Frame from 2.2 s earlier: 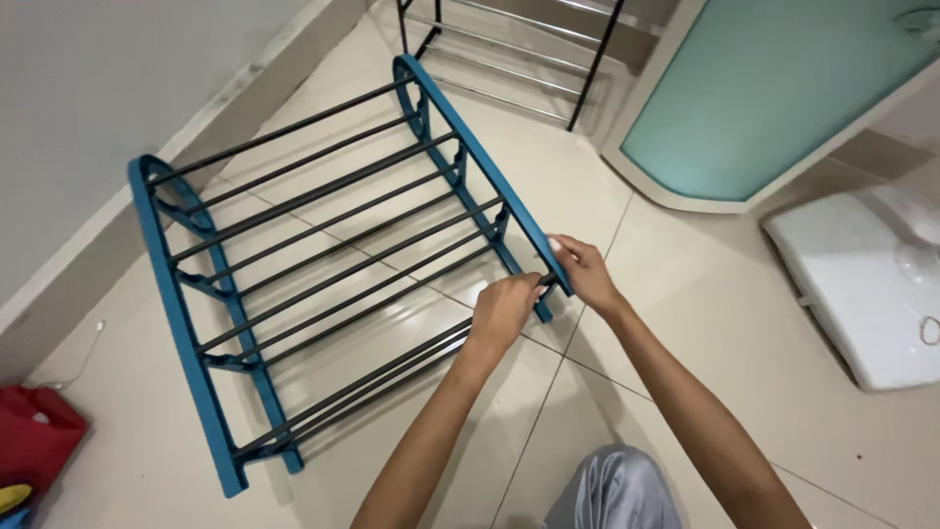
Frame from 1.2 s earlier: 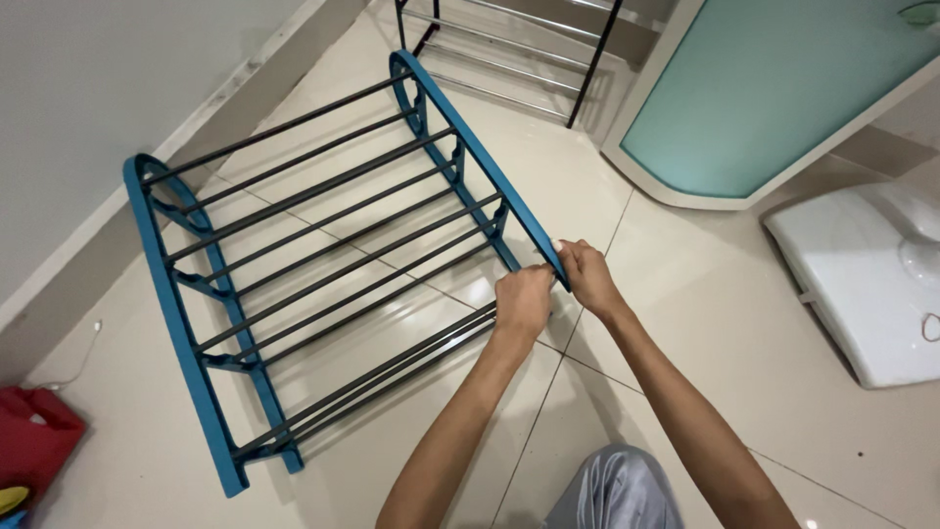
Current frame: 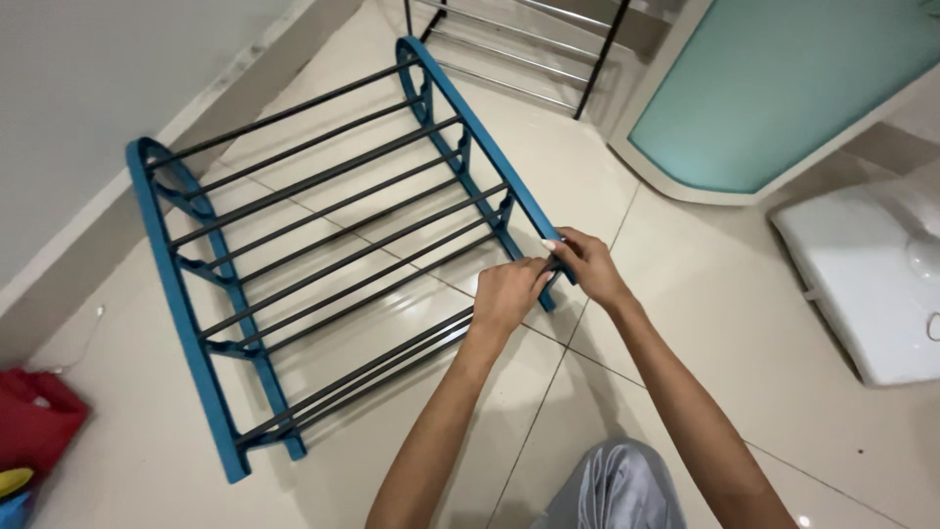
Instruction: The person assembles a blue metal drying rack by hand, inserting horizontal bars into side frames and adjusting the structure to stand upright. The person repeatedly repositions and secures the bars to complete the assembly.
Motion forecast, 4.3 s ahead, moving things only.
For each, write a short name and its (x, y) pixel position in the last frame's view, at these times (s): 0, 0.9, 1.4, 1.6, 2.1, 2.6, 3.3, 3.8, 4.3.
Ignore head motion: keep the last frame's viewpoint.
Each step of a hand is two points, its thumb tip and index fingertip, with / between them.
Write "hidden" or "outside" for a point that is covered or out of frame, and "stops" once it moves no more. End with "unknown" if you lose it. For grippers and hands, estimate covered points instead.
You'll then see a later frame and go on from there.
blue rack with dark bars: (342, 250) (355, 240) (345, 230) (331, 216) (289, 193) (274, 192) (257, 195) (246, 238) (251, 268)
left hand: (548, 276)/(539, 271) (211, 294)/(154, 283) (188, 299)/(172, 317) (163, 301)/(154, 314) (92, 314)/(86, 317) (59, 341)/(53, 331) (80, 368)/(67, 353) (21, 343)/outside (3, 319)/outside
right hand: (551, 240)/(544, 235) (487, 172)/(500, 160) (494, 169)/(506, 159) (498, 167)/(509, 155) (493, 156)/(504, 142) (481, 151)/(498, 134) outside (421, 59)/(458, 32) (441, 151)/(459, 116)

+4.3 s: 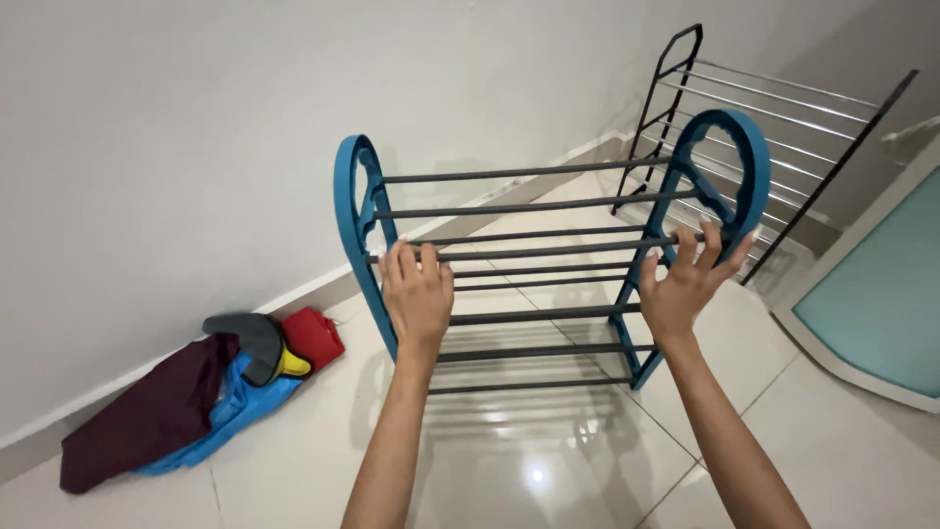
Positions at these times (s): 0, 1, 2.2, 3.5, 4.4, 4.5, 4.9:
blue rack with dark bars: (538, 279) (541, 311) (521, 312) (556, 316) (562, 311) (564, 310) (554, 308)
left hand: (440, 263)/(431, 249) (439, 254)/(443, 226) (586, 249)/(583, 244) (722, 292)/(696, 289) (751, 288)/(733, 288) (754, 288)/(738, 285) (745, 286)/(751, 282)
right hand: (655, 253)/(674, 236) (597, 252)/(604, 239) (634, 263)/(632, 233) (829, 205)/(815, 181) (854, 215)/(799, 234) (849, 216)/(794, 232) (843, 216)/(782, 234)

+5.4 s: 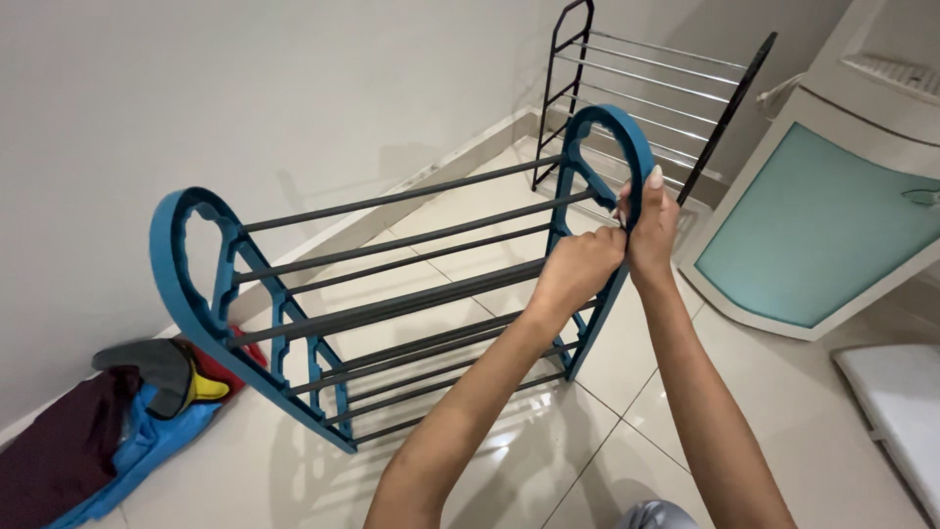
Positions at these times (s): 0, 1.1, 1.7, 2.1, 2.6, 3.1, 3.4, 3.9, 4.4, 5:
blue rack with dark bars: (430, 297) (408, 305) (404, 303) (407, 290) (400, 293) (392, 291) (391, 292) (388, 293) (401, 297) (421, 307)
left hand: (603, 248)/(605, 247) (350, 277)/(337, 274) (172, 223)/(130, 184) (184, 224)/(142, 180) (178, 226)/(143, 181) (143, 223)/(142, 176) (142, 225)/(140, 177) (148, 223)/(141, 177) (164, 227)/(147, 182) (190, 186)/(197, 182)
right hand: (663, 176)/(620, 200) (420, 279)/(412, 256) (311, 305)/(293, 293) (253, 310)/(250, 296) (245, 309)/(246, 302) (229, 307)/(235, 302) (231, 305)/(237, 300) (239, 306)/(230, 292) (292, 249)/(284, 223) (306, 268)/(312, 259)

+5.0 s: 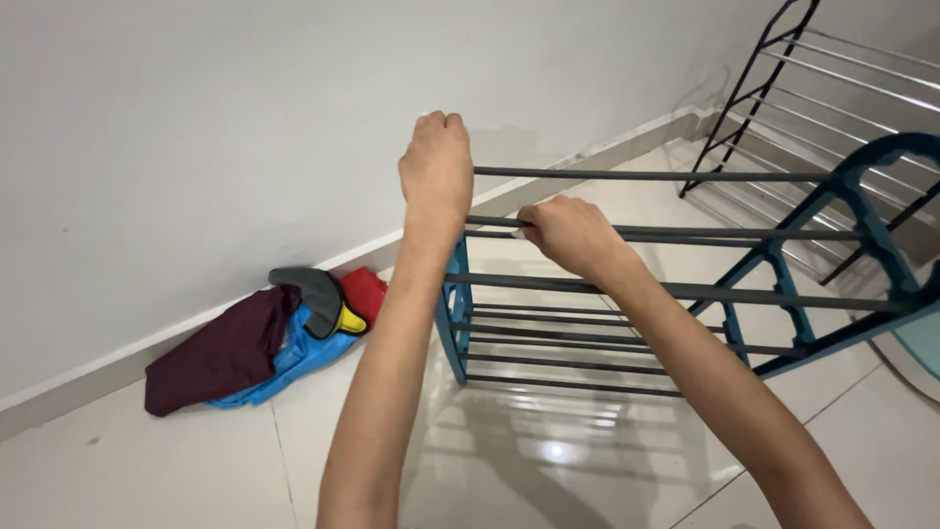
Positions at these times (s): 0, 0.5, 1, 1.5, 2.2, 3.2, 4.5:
left hand: (450, 139)/(453, 138) (451, 143)/(457, 149) (447, 149)/(465, 127) (451, 147)/(471, 127) (485, 219)/(477, 226) (467, 230)/(472, 238) (453, 181)/(448, 128)
right hand: (522, 233)/(525, 226) (519, 243)/(521, 233) (490, 233)/(482, 231) (480, 235)/(486, 234) (689, 249)/(686, 240) (703, 255)/(698, 241) (518, 240)/(519, 228)

